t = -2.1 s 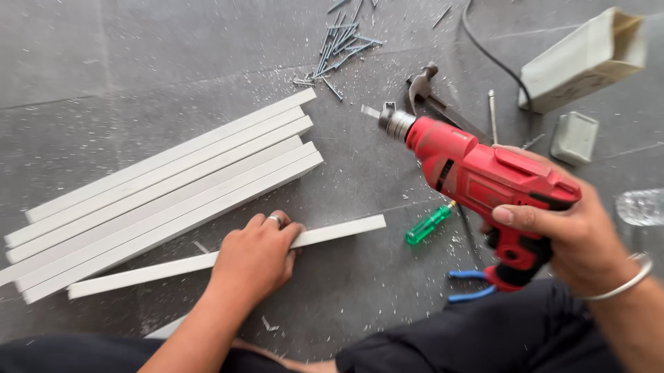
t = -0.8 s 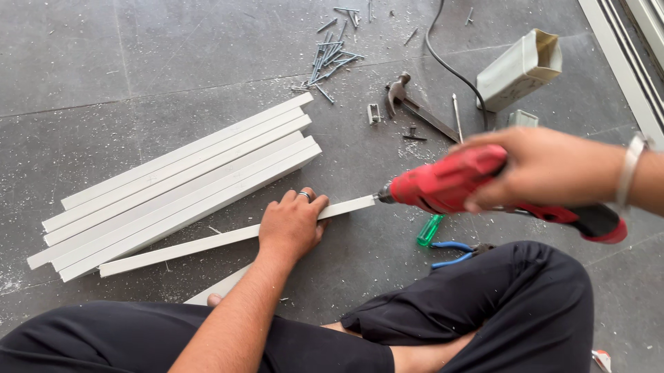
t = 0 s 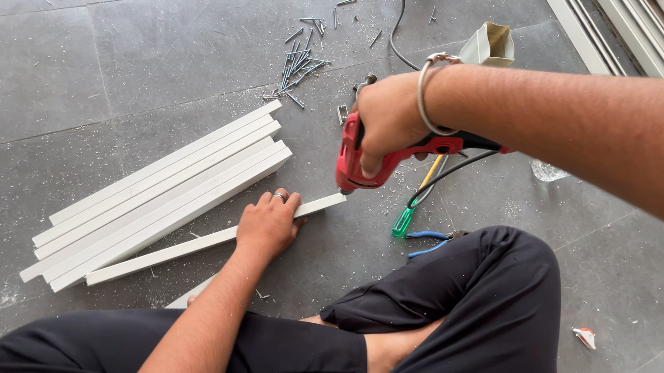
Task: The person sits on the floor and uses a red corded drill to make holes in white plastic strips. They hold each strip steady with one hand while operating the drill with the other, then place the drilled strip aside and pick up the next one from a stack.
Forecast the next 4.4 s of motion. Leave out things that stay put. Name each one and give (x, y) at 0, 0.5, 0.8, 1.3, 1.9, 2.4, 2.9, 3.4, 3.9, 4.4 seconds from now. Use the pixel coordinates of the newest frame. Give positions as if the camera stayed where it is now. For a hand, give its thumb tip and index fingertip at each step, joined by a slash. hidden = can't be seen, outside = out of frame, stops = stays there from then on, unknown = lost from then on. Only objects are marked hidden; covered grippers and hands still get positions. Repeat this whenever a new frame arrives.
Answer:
red corded drill: (376, 161) (400, 165) (407, 167) (420, 184) (424, 186) (427, 189) (421, 184) stops
left hand: (303, 220)/(292, 206) (304, 217)/(301, 214) (302, 223)/(303, 220) stops
right hand: (375, 176)/(379, 152) (430, 186)/(397, 146) (437, 191)/(395, 154) (454, 209)/(404, 168) (457, 208)/(407, 168) (464, 210)/(409, 170) (456, 203)/(400, 169) (471, 200)/(397, 178) (471, 197)/(396, 176) (474, 195)/(394, 176)

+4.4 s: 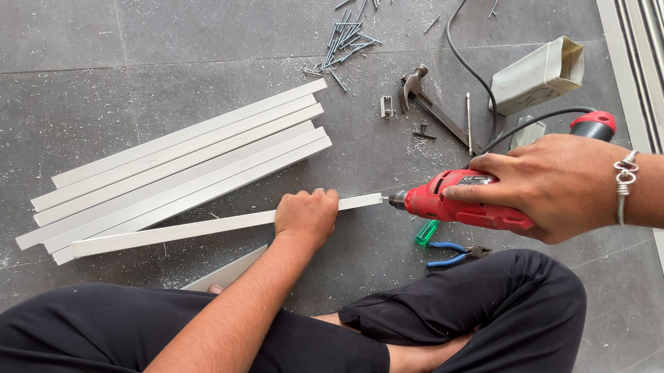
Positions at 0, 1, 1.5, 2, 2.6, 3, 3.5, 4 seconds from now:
red corded drill: (467, 203) (469, 200) (472, 192) (495, 221) (475, 204) (463, 198) (458, 199) (457, 196)
white plastic strip: (228, 224) (229, 224) (242, 228) (245, 227) (244, 226) (247, 226) stops
left hand: (322, 211)/(321, 211) (322, 210)/(322, 210) (324, 211)/(324, 208) (328, 212)/(320, 201) (327, 210)/(325, 198) (335, 209)/(332, 196) (341, 210)/(336, 194) (343, 209)/(337, 191)
right hand: (522, 227)/(439, 190) (536, 219)/(445, 191) (521, 218)/(438, 187) (494, 245)/(493, 196) (469, 225)/(466, 184) (463, 220)/(460, 187) (456, 226)/(457, 180) (454, 223)/(457, 174)

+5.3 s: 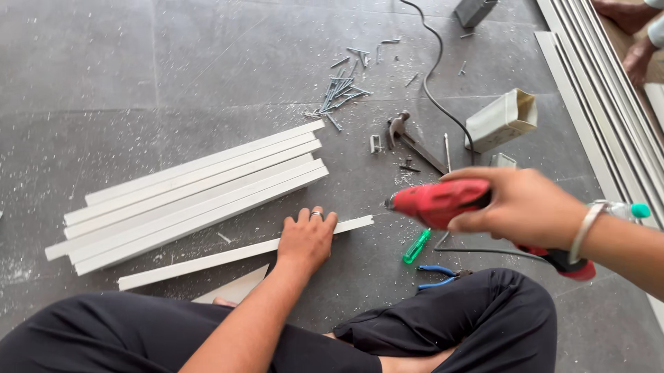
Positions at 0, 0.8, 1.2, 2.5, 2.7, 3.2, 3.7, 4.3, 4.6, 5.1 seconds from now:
red corded drill: (448, 203) (459, 190) (437, 184) (436, 179) (437, 178) (434, 180) stops
white plastic strip: (247, 252) (243, 250) (231, 246) (288, 179) (152, 145) (216, 225) (221, 236) (226, 241) (223, 246) (224, 249)
left hand: (329, 235)/(329, 217) (320, 239)/(355, 224) (270, 240)/(276, 222) (287, 193)/(282, 162) (177, 140)/(175, 131) (191, 206)/(199, 210) (195, 220)/(215, 236) (317, 226)/(302, 205) (330, 227)/(330, 209) (346, 221)/(334, 216)
right hand: (450, 225)/(448, 182) (484, 198)/(461, 185) (458, 191)/(439, 178) (458, 189)/(439, 175) (457, 188)/(438, 177) (454, 189)/(436, 177) stops

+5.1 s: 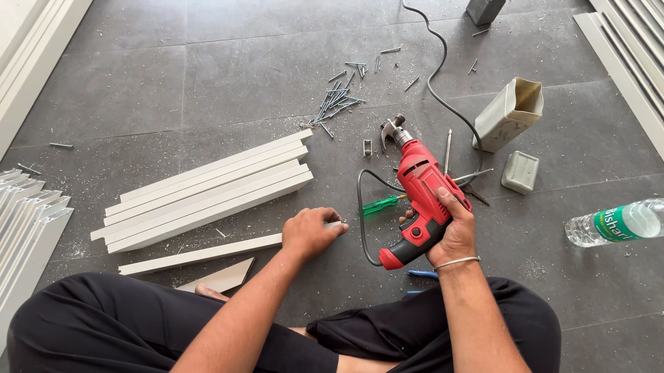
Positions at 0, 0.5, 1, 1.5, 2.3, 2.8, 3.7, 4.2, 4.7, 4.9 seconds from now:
red corded drill: (423, 184) (424, 184) (425, 185) (426, 185) (426, 186) (425, 185) (425, 186) (448, 177) (411, 220) (397, 216)
left hand: (345, 227)/(336, 223) (345, 223)/(336, 222) (339, 225)/(341, 218) (335, 232)/(343, 222) (342, 215)/(334, 218) (340, 226)/(336, 221) (342, 236)/(330, 215) (324, 238)/(323, 219) (335, 239)/(333, 226) (338, 238)/(336, 226)
right hand: (441, 189)/(430, 179) (442, 189)/(428, 180) (443, 189)/(436, 176) (443, 189)/(437, 177) (444, 188)/(430, 180) (443, 189)/(429, 180) (443, 190)/(429, 182) (464, 200)/(468, 169) (426, 247)/(413, 200) (407, 242)/(398, 192)

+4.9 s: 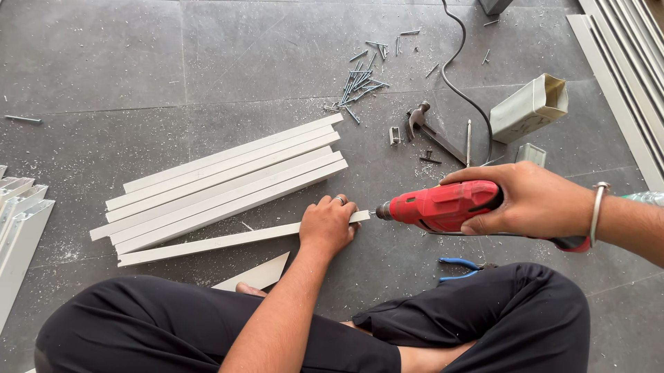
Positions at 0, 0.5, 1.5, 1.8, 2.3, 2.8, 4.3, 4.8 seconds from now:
red corded drill: (446, 206) (437, 204) (433, 201) (433, 200) (386, 188) (395, 188) (393, 190) (386, 196)
left hand: (355, 226)/(352, 213) (357, 225)/(352, 213) (355, 225)/(350, 213) (355, 227)/(351, 213) (352, 226)/(346, 210) (354, 221)/(348, 197) stops
right hand: (463, 233)/(443, 182) (456, 231)/(435, 181) (452, 229)/(429, 179) (452, 229)/(429, 181) (406, 197)/(387, 187) (421, 198)/(389, 184) (423, 200)/(385, 181) (411, 205)/(396, 190)

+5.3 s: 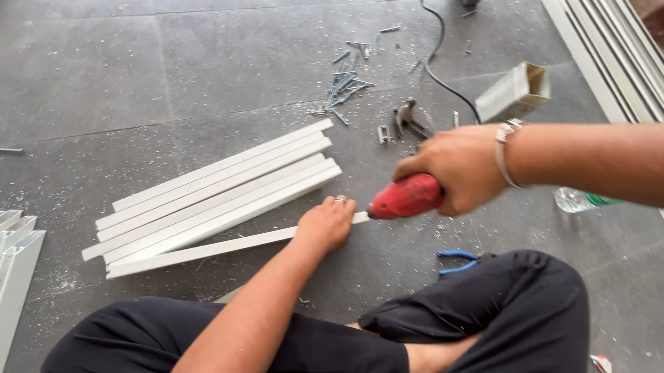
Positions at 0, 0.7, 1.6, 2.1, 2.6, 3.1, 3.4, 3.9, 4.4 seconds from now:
red corded drill: (410, 195) (426, 204) (428, 208) (429, 207) (428, 207) (433, 209) (434, 210) (438, 215) (443, 221)
white plastic strip: (239, 243) (253, 259) (254, 258) (251, 258) (249, 259) stops
left hand: (344, 218)/(345, 211) (355, 235)/(353, 226) (353, 235)/(354, 224) (357, 240)/(356, 224) stops
right hand: (447, 212)/(398, 184) (471, 217)/(414, 188) (482, 221)/(412, 191) (483, 220)/(415, 191) (478, 222)/(409, 192) (482, 223)/(413, 198) (489, 223)/(420, 197) (503, 225)/(419, 208) (506, 235)/(421, 214)

